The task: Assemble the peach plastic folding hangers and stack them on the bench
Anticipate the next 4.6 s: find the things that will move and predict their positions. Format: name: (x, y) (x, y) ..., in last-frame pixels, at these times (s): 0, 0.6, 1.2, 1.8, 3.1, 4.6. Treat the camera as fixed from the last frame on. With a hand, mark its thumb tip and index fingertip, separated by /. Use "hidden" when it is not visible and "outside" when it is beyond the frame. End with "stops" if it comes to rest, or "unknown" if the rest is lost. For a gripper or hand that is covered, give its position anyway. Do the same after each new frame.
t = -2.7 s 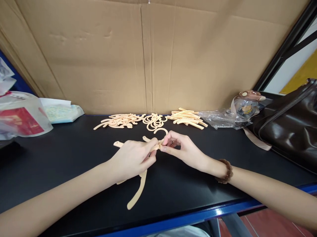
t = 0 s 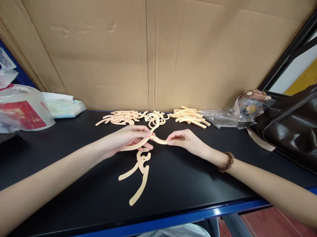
peach folding hanger with hook: (150, 135) (150, 140) (150, 139) (154, 126) (175, 132) (179, 142)
curved peach hanger arm: (163, 142) (163, 144) (162, 144) (165, 134) hidden hidden
notched peach hanger end piece: (134, 169) (134, 169) (134, 169) (134, 169) (134, 169) (147, 140)
left hand: (154, 134)/(153, 138) (154, 138)/(157, 140) (155, 140)/(155, 142) (156, 135)/(157, 126) (155, 139)/(157, 138) (151, 135)/(146, 144)
right hand: (167, 143)/(166, 144) (167, 146)/(165, 146) (166, 145)/(165, 145) (169, 135)/(169, 136) (183, 131)/(180, 123) (168, 144)/(165, 145)

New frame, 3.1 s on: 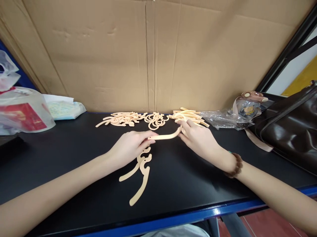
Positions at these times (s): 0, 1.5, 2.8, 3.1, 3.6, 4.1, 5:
peach folding hanger with hook: (174, 134) (178, 144) (177, 145) (176, 146) (176, 147) (176, 148) (169, 143)
notched peach hanger end piece: (134, 170) (147, 142) (151, 147) hidden hidden hidden hidden
left hand: (155, 141)/(157, 140) (151, 137)/(146, 146) (158, 148)/(146, 154) (157, 150)/(145, 154) (156, 152)/(144, 154) (158, 154)/(144, 153) (136, 147)/(142, 150)
right hand: (183, 133)/(179, 125) (167, 146)/(164, 147) (165, 149)/(164, 149) (165, 150)/(163, 150) (165, 151)/(163, 151) (164, 151)/(162, 152) (174, 142)/(173, 142)

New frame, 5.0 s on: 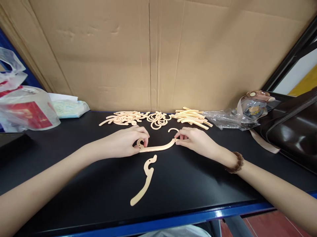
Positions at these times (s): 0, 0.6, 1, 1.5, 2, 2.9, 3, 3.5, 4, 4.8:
peach folding hanger with hook: (171, 142) (164, 139) (163, 139) (158, 143) (157, 146) (134, 143) stops
notched peach hanger end piece: (148, 180) (148, 180) (148, 180) (173, 169) (176, 150) (178, 148) (179, 146) (171, 143) (180, 141) (183, 153)
left hand: (139, 145)/(145, 149) (151, 149)/(158, 132) (153, 147)/(158, 138) (149, 147)/(148, 144) (164, 153)/(160, 153) (160, 159)/(161, 157) (160, 159)/(160, 156) (168, 153)/(160, 156) (167, 152)/(160, 154) (165, 151)/(160, 152)
right hand: (176, 141)/(176, 140) (174, 147)/(170, 141) (167, 159)/(161, 151) (165, 180)/(171, 173) (179, 148)/(171, 148) (177, 151)/(175, 149) (175, 153)/(173, 146) (175, 149)/(169, 148) (172, 148)/(172, 147) (172, 150)/(170, 150)

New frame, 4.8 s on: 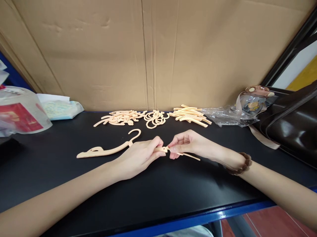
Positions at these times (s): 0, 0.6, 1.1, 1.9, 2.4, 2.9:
peach folding hanger with hook: (129, 144) (130, 145) (129, 144) (164, 151) (152, 147) (163, 158)
notched peach hanger end piece: (182, 153) (176, 158) (180, 153) hidden hidden hidden
left hand: (163, 151)/(158, 153) (165, 155)/(160, 158) (167, 156)/(163, 155) (160, 152)/(167, 152) (144, 150)/(157, 137) (143, 153)/(155, 139)
right hand: (170, 151)/(168, 151) (167, 158)/(167, 155) (167, 163)/(167, 153) (189, 142)/(188, 149) (178, 147)/(179, 141) (184, 145)/(180, 151)

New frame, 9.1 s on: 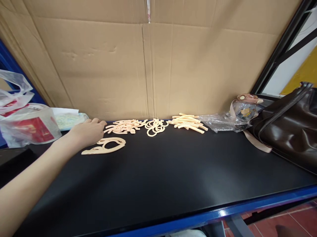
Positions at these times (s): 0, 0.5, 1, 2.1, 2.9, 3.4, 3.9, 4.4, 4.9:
pair of notched peach hanger end pieces: hidden hidden hidden (111, 129) (126, 116) (151, 134) (169, 165) stops
peach hanger hook: hidden hidden hidden hidden hidden hidden hidden (155, 130) (158, 142)
pair of curved peach hanger arms: hidden hidden hidden hidden hidden hidden (195, 127) (190, 125) (189, 125)
left hand: (100, 129)/(103, 126) (110, 127)/(110, 123) (112, 128)/(112, 126) (108, 129)/(107, 130) (125, 122)/(124, 122) (142, 143)/(141, 144) (163, 173)/(167, 165) (154, 134)/(152, 137) (156, 141)/(153, 145)

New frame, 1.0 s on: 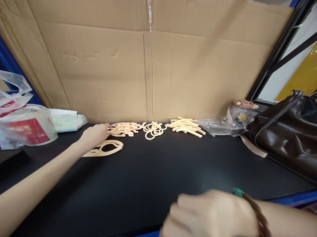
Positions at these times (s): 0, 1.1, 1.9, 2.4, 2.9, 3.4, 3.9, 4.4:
pair of notched peach hanger end pieces: hidden (110, 132) (125, 119) (149, 138) (166, 170) stops
peach hanger hook: hidden hidden hidden hidden hidden (153, 134) (156, 146) (157, 163)
pair of curved peach hanger arms: hidden hidden hidden hidden (193, 131) (188, 129) (187, 129) (170, 140)
left hand: (110, 131)/(110, 129) (106, 132)/(105, 133) (124, 125)/(123, 125) (141, 147)/(139, 148) (161, 178)/(164, 169) (152, 138)/(150, 141) (154, 145)/(152, 149) (150, 169)/(153, 173)
right hand: (162, 232)/(164, 219) (165, 155)/(169, 158) (168, 153)/(170, 157) (175, 141)/(176, 143) (191, 128)/(192, 129) (192, 133)/(193, 130) (192, 132)/(193, 131) (178, 143)/(178, 142)

